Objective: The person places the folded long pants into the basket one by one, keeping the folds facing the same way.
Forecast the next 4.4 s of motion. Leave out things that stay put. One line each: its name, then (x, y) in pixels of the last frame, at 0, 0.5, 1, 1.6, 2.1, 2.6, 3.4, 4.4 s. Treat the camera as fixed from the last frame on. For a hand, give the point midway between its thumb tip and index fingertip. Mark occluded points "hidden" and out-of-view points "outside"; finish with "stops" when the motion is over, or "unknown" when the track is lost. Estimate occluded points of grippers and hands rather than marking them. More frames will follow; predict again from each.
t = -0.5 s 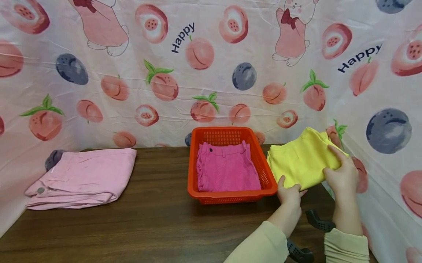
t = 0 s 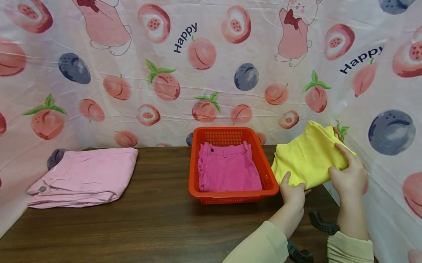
folded yellow pants: (310, 156) (316, 150) (318, 143) (314, 136) (306, 132) (295, 130) (271, 128) (252, 132)
left hand: (289, 177) (292, 173) (293, 166) (286, 158) (276, 152) (265, 151) (244, 149) (227, 153)
right hand: (328, 156) (333, 154) (337, 151) (334, 149) (327, 147) (314, 146) (290, 143) (271, 145)

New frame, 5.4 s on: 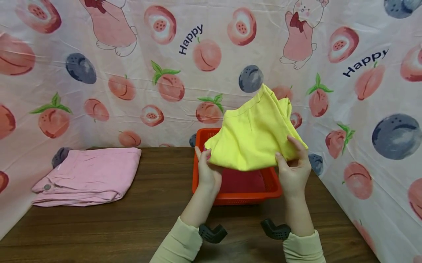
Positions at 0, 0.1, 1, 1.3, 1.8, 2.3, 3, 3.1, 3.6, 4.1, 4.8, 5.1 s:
folded yellow pants: (255, 133) (254, 132) (245, 139) (245, 145) (243, 149) (243, 154) (242, 160) (241, 161) (242, 162) (240, 158) (236, 157) (235, 160)
left hand: (196, 147) (194, 146) (197, 142) (206, 146) (207, 146) (207, 147) (206, 148) (206, 148) (208, 148) (207, 146) (202, 150) (201, 153)
right hand: (273, 145) (275, 145) (267, 147) (271, 145) (277, 145) (281, 145) (263, 153) (263, 154) (262, 157) (260, 151) (254, 151) (252, 154)

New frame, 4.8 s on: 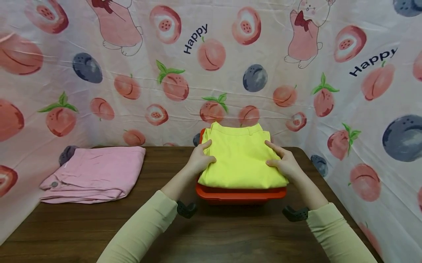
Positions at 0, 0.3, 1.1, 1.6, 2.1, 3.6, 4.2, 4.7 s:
folded yellow pants: (240, 157) (239, 160) (237, 164) (236, 166) stops
left hand: (206, 150) (205, 152) (208, 156) (209, 158) (208, 161) (218, 171) (215, 174) (214, 175)
right hand: (258, 151) (256, 154) (253, 158) (251, 160) (248, 160) (237, 171) stops

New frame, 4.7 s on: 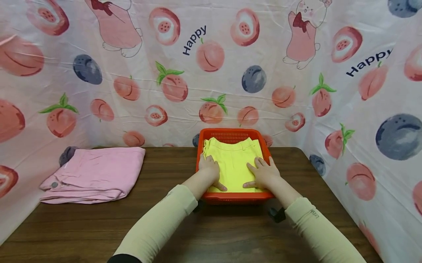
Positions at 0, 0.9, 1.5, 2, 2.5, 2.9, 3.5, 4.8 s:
left hand: (214, 175) (212, 150) (217, 145) (217, 152) stops
right hand: (238, 174) (243, 146) (234, 143) (231, 150) stops

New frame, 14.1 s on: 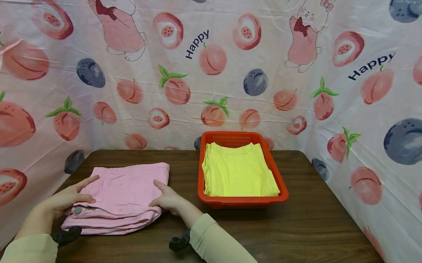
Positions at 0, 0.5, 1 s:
folded light pink pants: (122, 197) (121, 192) (122, 182)
left hand: (94, 183) (91, 178) (88, 169)
right hand: (145, 192) (144, 187) (146, 178)

